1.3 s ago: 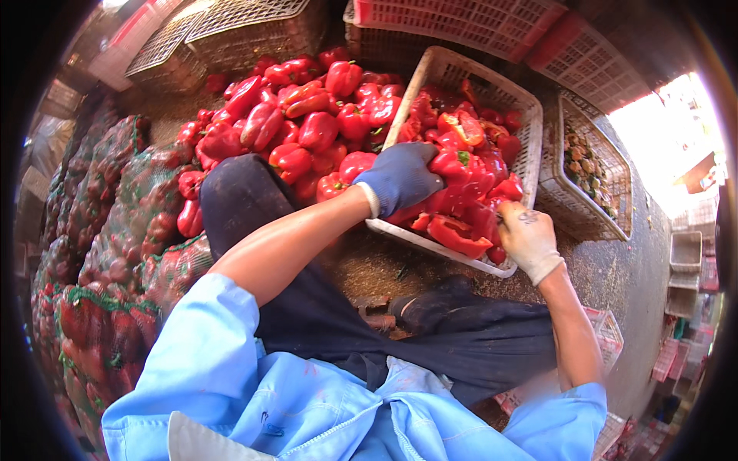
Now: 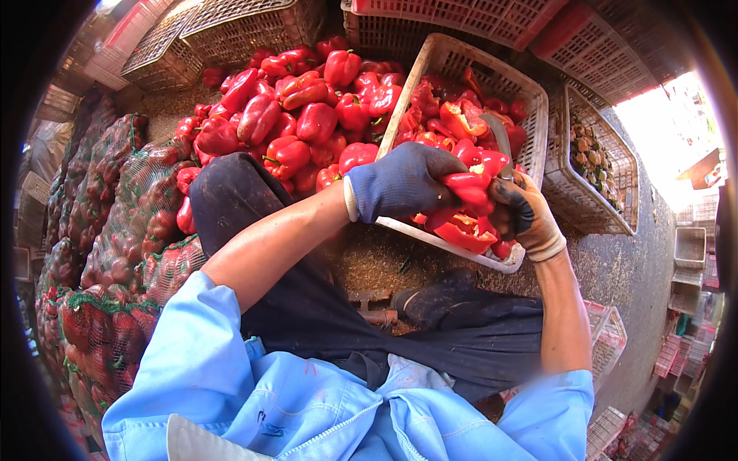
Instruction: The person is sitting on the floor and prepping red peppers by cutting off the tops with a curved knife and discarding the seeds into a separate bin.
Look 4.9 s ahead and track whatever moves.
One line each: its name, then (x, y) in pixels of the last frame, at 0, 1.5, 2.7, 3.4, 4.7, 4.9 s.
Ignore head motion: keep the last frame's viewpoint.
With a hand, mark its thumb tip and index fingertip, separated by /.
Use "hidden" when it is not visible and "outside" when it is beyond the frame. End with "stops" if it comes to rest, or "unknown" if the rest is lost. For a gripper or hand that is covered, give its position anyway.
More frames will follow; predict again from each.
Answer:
curved knife: (499, 138) (566, 135) (584, 141) (528, 118) (481, 121) (484, 129)
red bell pepper: (470, 184) (443, 143) (415, 148) stops
red bell pepper: (359, 158) (359, 158) (344, 116) (480, 131) (455, 115) (465, 112)
left hand: (455, 208)/(470, 187) (440, 163)/(438, 131) (344, 120)/(331, 114) (468, 172)/(458, 113) (452, 136)/(438, 78) (456, 135)/(454, 81)
right hand: (495, 169)/(498, 179) (569, 157)/(554, 164) (577, 146)/(563, 150) (513, 124)/(504, 140) (464, 157)/(474, 126) (463, 158)/(474, 130)

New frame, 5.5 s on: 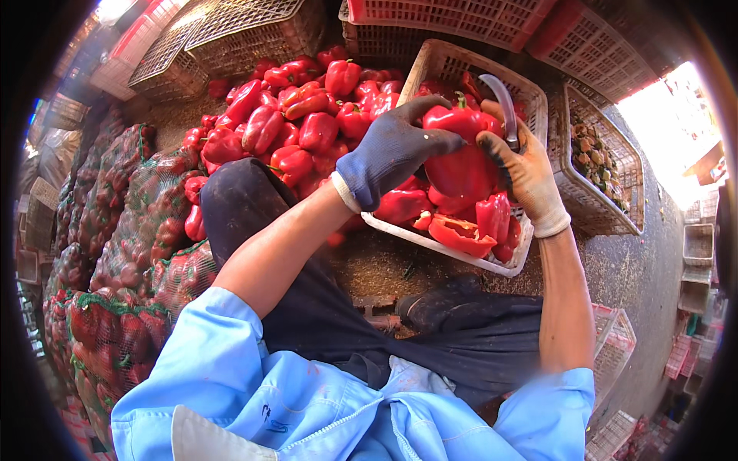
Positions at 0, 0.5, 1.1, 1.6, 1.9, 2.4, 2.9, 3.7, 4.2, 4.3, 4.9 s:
curved knife: (505, 109) (541, 120) (502, 110) (479, 114) (488, 116) (503, 110) (508, 125) (556, 110) (568, 124) (551, 122) (504, 128)
red bell pepper: (459, 150) (485, 196) (443, 148) (458, 161) (463, 165) (459, 168) (462, 162) (427, 121) (440, 102) stops
pepper core with seeds: hidden hidden hidden hidden hidden (494, 167) (506, 172) (518, 152) (519, 133) (504, 133) (478, 150)
left hand: (454, 141)/(443, 110) (468, 229)/(506, 175) (441, 177)/(422, 119) (451, 195)/(449, 129) (454, 199)/(452, 136) (451, 184)/(452, 128) (452, 186)/(458, 128) (433, 123)/(409, 85) (504, 153)/(491, 136) (506, 162)/(495, 153) (477, 169)/(473, 156)
right hand: (485, 133)/(486, 115) (519, 139)/(510, 131) (496, 122)/(483, 130) (467, 138)/(471, 159) (480, 135)/(485, 165) (495, 155)/(493, 172) (502, 197)/(493, 170) (551, 138)/(528, 134) (554, 133)/(541, 135) (531, 132)/(525, 138) (487, 145)/(481, 154)

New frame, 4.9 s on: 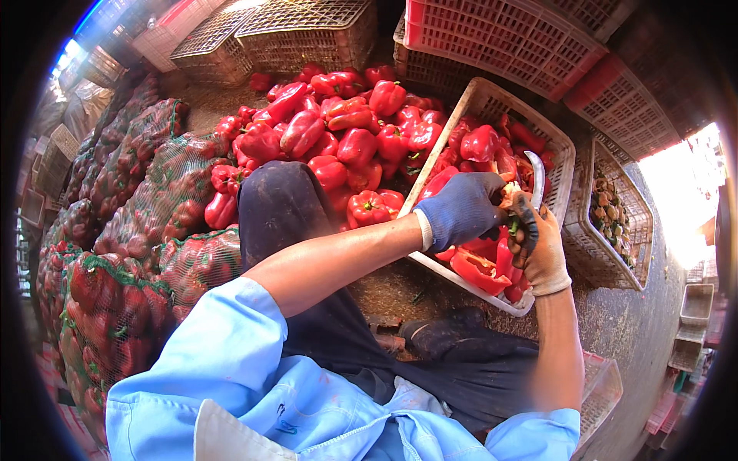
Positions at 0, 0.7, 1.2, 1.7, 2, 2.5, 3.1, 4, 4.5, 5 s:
curved knife: (537, 179) (643, 221) (624, 207) (610, 194) (580, 190) (513, 182) (517, 188) (490, 211) (527, 191) (530, 186)
red bell pepper: (356, 146) (362, 145) (364, 145) (369, 159) (390, 140) (479, 194) (477, 197) (475, 178) (455, 166) (483, 230)
left hand: (507, 213)/(505, 200) (401, 126)/(398, 116) (360, 147)/(347, 139) (371, 154)/(352, 134) (386, 132)/(382, 135) (472, 193)/(453, 149) (470, 215)/(462, 170) (464, 182)/(451, 154) (449, 156)/(433, 135) (476, 223)/(476, 190)
right hand: (520, 192)/(512, 199) (630, 208)/(618, 207) (611, 213)/(597, 209) (594, 205)/(580, 203) (568, 205)/(554, 201) (491, 196)/(489, 196) (493, 203)/(492, 202) (483, 231)/(498, 189) (506, 205)/(506, 195) (504, 213)/(498, 190)

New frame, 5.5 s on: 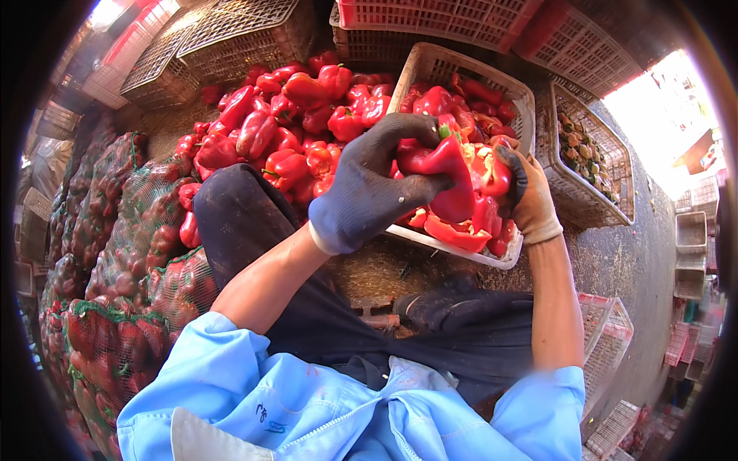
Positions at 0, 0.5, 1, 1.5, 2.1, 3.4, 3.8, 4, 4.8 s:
curved knife: (525, 172) (544, 197) (512, 215) (493, 218) (535, 168) (476, 146) (530, 144) (541, 151) (587, 151)
red bell pepper: (444, 173) (408, 136) (406, 143) (384, 128) (405, 162) (435, 178) (427, 173) (412, 206) (404, 196)
pepper core with seeds: hidden hidden hidden hidden hidden hidden (506, 177) (514, 179) (556, 187)
small red pepper slice: (494, 175) (522, 227) (499, 236) hidden hidden hidden hidden hidden hidden
left hand: (439, 188)/(435, 134) (411, 136)/(390, 101) (413, 144)/(390, 111) (391, 128)/(372, 102) (417, 169)/(408, 128) (417, 189)/(430, 167) (403, 184)/(409, 154) (396, 212)/(407, 178) (465, 218)/(478, 188)
right hand: (509, 148)/(501, 144) (523, 216)/(540, 216) (497, 245)/(504, 220) (490, 238)/(490, 223) (513, 192)/(507, 189) (446, 182)/(451, 187) (523, 162)/(504, 172) (532, 165)/(525, 187) (579, 175)/(551, 175)

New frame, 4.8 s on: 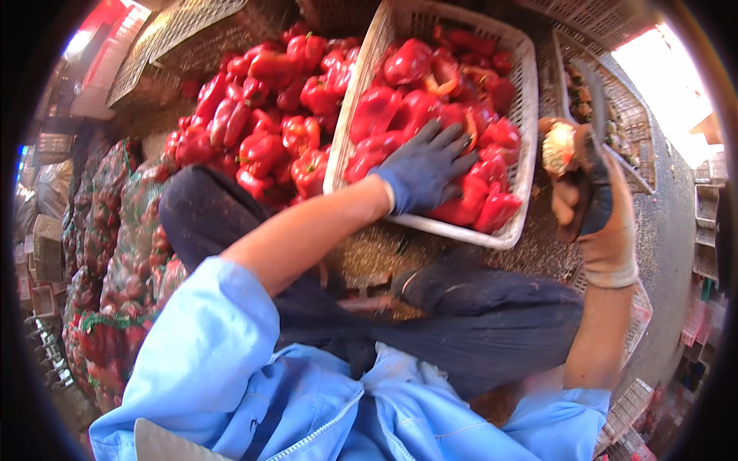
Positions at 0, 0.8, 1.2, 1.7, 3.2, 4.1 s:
curved knife: (596, 101) (581, 114) (620, 107) (587, 113) (462, 93) (425, 135)
red bell pepper: (322, 95) (322, 95) (319, 96) (334, 99) (409, 112) (375, 84)
left hand: (457, 187)/(471, 151) (330, 78)/(319, 62) (315, 104)/(311, 76) (336, 98)/(329, 78) (401, 106)/(397, 98) (372, 76)/(346, 58)
right hand: (587, 132)/(552, 133) (588, 135)/(569, 148) (610, 124)/(604, 122) (578, 131)/(567, 132) (418, 124)/(434, 100) (426, 151)/(430, 116)

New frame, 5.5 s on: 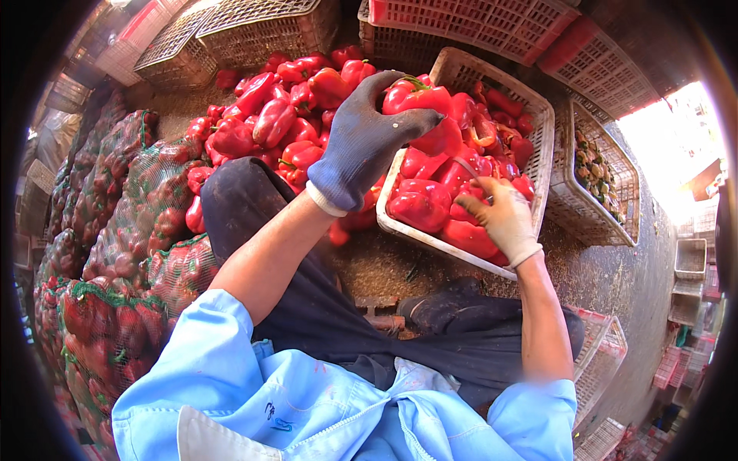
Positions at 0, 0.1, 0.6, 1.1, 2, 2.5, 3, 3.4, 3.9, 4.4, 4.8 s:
curved knife: (470, 173) (503, 154) (487, 149) (499, 137) (489, 154) (504, 149) (506, 153) (504, 161) (557, 143) (631, 174) (617, 189)
red bell pepper: (422, 115) (423, 122) (464, 171) (453, 168) (456, 178) (454, 178) (450, 182) (451, 185) (444, 139) (498, 165) (499, 167)
pepper core with seeds: hidden hidden hidden hidden hidden hidden hidden (492, 177) (521, 172) (594, 190) (582, 204)
left hand: (434, 118)/(409, 85) (435, 130)/(406, 89) (460, 194)/(460, 152) (454, 147)/(460, 127) (439, 165)/(448, 143) (442, 158)/(453, 135) (441, 157)/(458, 136) (442, 156)/(461, 140) (441, 114)/(442, 112) (507, 147)/(489, 138) (501, 145)/(483, 139)
right hand: (467, 200)/(484, 184) (487, 176)/(490, 177) (464, 170)/(471, 173) (474, 160)/(476, 156) (454, 183)/(461, 190) (476, 172)/(462, 178) (481, 166)/(476, 189) (480, 194)/(476, 195) (541, 169)/(529, 168) (614, 189)/(594, 199) (601, 200)/(587, 209)

